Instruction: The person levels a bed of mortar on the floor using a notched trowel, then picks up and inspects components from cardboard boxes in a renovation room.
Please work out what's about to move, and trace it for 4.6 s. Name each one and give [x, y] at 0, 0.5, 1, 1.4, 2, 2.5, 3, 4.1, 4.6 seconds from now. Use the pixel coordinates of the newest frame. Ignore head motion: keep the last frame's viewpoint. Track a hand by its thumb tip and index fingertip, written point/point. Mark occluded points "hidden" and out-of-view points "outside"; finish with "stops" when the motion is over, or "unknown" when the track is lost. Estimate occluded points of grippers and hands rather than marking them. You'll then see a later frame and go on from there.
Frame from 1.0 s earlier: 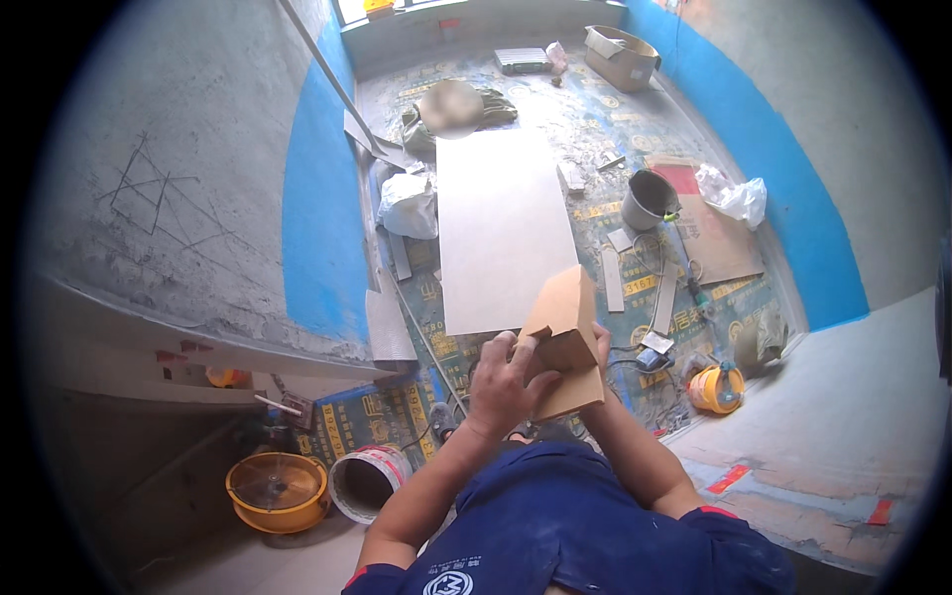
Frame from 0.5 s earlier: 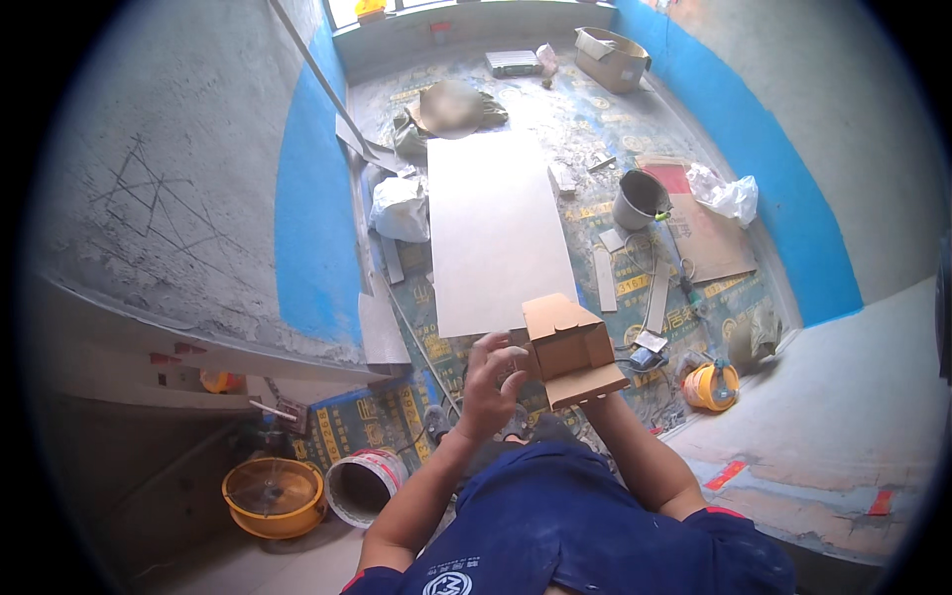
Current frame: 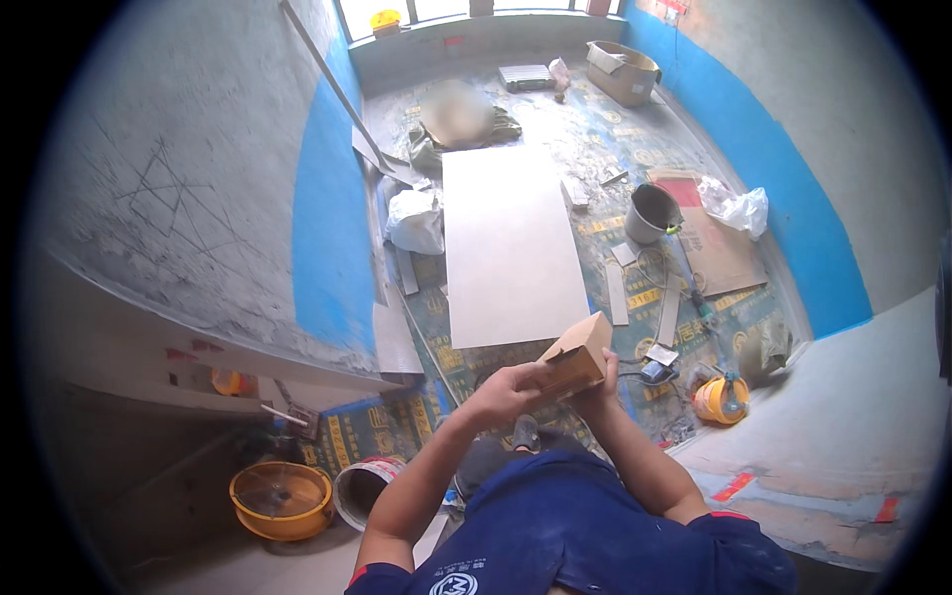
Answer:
long brown cardboard box: [576, 357] [584, 342] [562, 353] [543, 351] [545, 345] [552, 350] [556, 371] [544, 304] [636, 282]
small brown cardboard box: hidden hidden hidden hidden [510, 369] [461, 412] [452, 432] [428, 350] [428, 350]
left hand: [547, 395]/[555, 373] [561, 381]/[561, 371] [550, 385]/[530, 373] [537, 386]/[523, 375] [493, 389]/[476, 362] [421, 406]/[440, 382] [428, 420]/[432, 421] [557, 370]/[557, 348] [527, 351]/[550, 317]
right hand: [604, 348]/[568, 339] [596, 348]/[565, 349] [577, 343]/[554, 344] [566, 336]/[545, 342] [564, 321]/[536, 322] [579, 329]/[552, 328] [591, 351]/[560, 353] [595, 321]/[571, 319] [684, 345]/[698, 308]

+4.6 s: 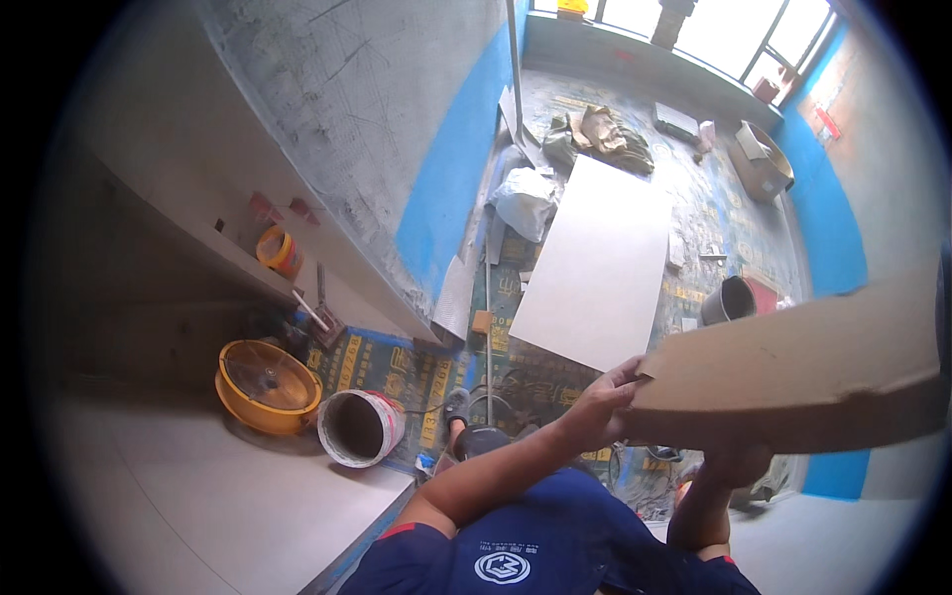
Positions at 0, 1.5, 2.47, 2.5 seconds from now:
long brown cardboard box: [788, 372] [760, 405] [532, 228] [532, 228]
black plastic-wrapped linear floor drain: hidden [546, 398] [514, 405] [518, 407]
left hand: [645, 380]/[665, 359] [466, 419]/[468, 391] [444, 441]/[442, 414] [448, 440]/[445, 413]
right hand: [759, 436]/[778, 411] [770, 423]/[762, 407] [600, 371]/[579, 359] [605, 380]/[586, 365]

